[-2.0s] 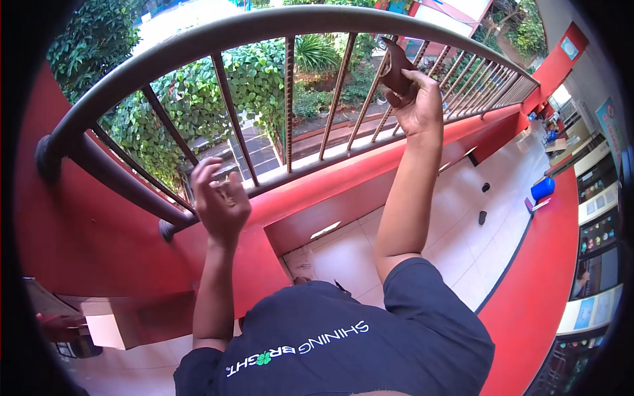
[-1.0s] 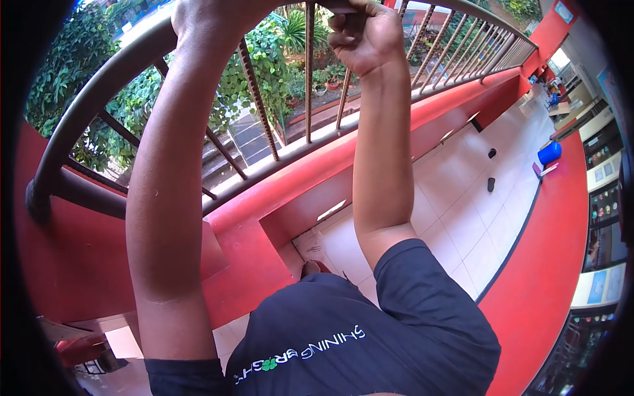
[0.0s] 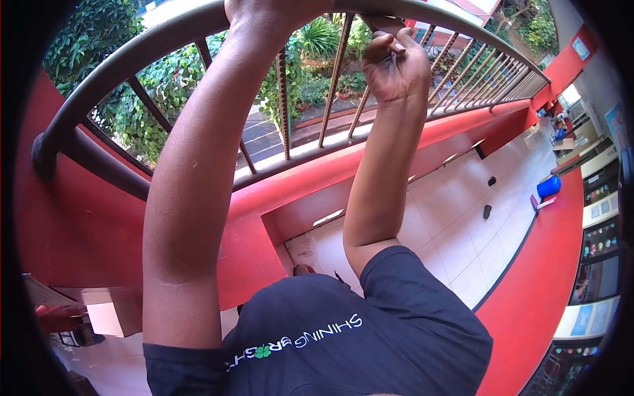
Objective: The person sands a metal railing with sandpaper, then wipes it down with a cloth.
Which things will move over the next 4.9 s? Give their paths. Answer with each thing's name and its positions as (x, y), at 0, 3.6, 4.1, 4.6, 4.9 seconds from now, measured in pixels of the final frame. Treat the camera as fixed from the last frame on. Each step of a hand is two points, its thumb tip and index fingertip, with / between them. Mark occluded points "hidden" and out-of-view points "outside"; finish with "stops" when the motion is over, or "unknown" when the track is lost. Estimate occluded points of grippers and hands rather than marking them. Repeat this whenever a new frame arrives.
reddish-brown sandpaper sheet: (382, 24) hidden (420, 24) (411, 21) (416, 25)

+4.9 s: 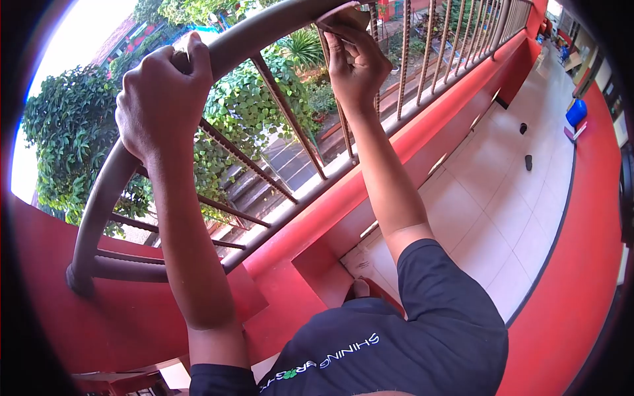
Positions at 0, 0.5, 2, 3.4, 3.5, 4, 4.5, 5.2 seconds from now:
reddish-brown sandpaper sheet: (343, 17) (344, 9) (345, 20) (297, 21) (302, 14) hidden hidden hidden
left hand: (198, 37)/(175, 64) (197, 38)/(179, 65) (197, 39)/(172, 60) (197, 39)/(176, 62) (197, 40)/(177, 63) (194, 41)/(174, 64) (186, 47)/(182, 80) (197, 40)/(173, 63)
right hand: (332, 32)/(334, 24) (322, 23)/(326, 18) (327, 21)/(332, 18) (282, 54)/(276, 44) (288, 48)/(284, 34) (289, 43)/(289, 42) (279, 46)/(275, 37) (335, 8)/(338, 5)

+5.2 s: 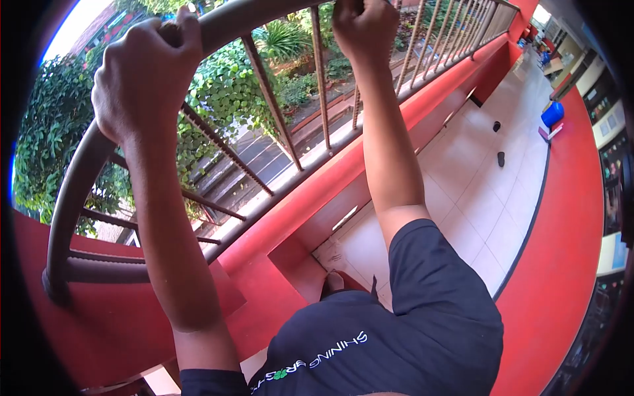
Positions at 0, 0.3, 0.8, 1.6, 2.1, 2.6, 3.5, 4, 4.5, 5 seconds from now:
small folded sandpaper scrap: (170, 34) (167, 36) (173, 33) (131, 244) (124, 230) (122, 223) (121, 228) (120, 229) (123, 224) (126, 218)
left hand: (187, 14)/(157, 40) (185, 12)/(159, 40) (179, 19)/(154, 44) (118, 213)/(129, 236) (115, 200)/(122, 224) (118, 194)/(127, 215) (113, 198)/(128, 220) (111, 202)/(126, 211) (115, 196)/(129, 209) (117, 195)/(127, 209)
right hand: outside outside (340, 4)/outside (186, 78)/(178, 60) (126, 146)/(113, 132) (126, 159)/(119, 155) (169, 103)/(167, 97) (172, 93)/(168, 69) (152, 101)/(151, 87) (86, 203)/(80, 190)

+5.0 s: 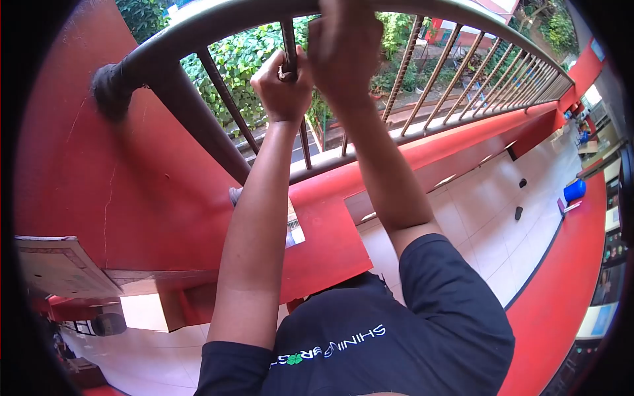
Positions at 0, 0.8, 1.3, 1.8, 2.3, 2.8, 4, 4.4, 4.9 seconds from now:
reddish-brown sandpaper sheet: hidden hidden (373, 1) (362, 92) (390, 121) (406, 18) (207, 42) hidden hidden
left hand: (300, 47)/(293, 68) (300, 52)/(294, 61) (304, 52)/(293, 67) (302, 52)/(294, 68) (301, 49)/(296, 66) (302, 50)/(294, 72) (310, 61)/(308, 69) (304, 53)/(300, 57) (300, 58)/(303, 66)
right hand: (337, 12)/outside (315, 11)/outside (306, 21)/(307, 9) (356, 97)/(356, 82) (405, 120)/(393, 105) (387, 30)/(394, 30) (194, 52)/(201, 48) (186, 35)/(204, 41) (152, 42)/(169, 48)

